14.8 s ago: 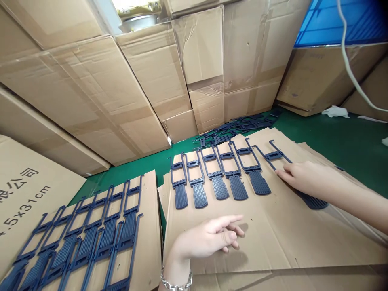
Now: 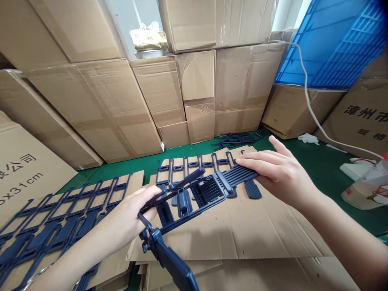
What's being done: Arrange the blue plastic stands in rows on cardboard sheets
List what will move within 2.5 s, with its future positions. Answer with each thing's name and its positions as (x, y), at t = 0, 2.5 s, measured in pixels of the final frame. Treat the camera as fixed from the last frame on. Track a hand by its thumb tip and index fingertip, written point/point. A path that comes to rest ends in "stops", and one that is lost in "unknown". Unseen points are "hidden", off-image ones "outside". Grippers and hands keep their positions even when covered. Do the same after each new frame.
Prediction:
right hand: (255, 165)/(241, 163) (145, 290)/outside

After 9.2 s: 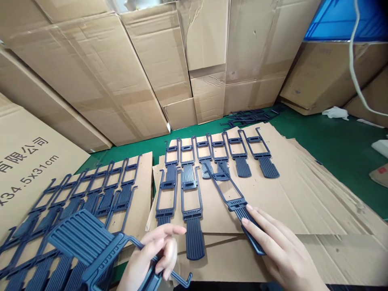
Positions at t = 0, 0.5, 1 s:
bunch of blue plastic stands: (115, 257) (116, 259) (123, 259)
blue plastic stand: (236, 204) (231, 210) (223, 213)
left hand: (166, 236)/(184, 231) (168, 237)/(187, 235) (176, 240)/(194, 238)
right hand: (272, 240)/(244, 224) (266, 249)/(236, 229) (247, 253)/(225, 234)

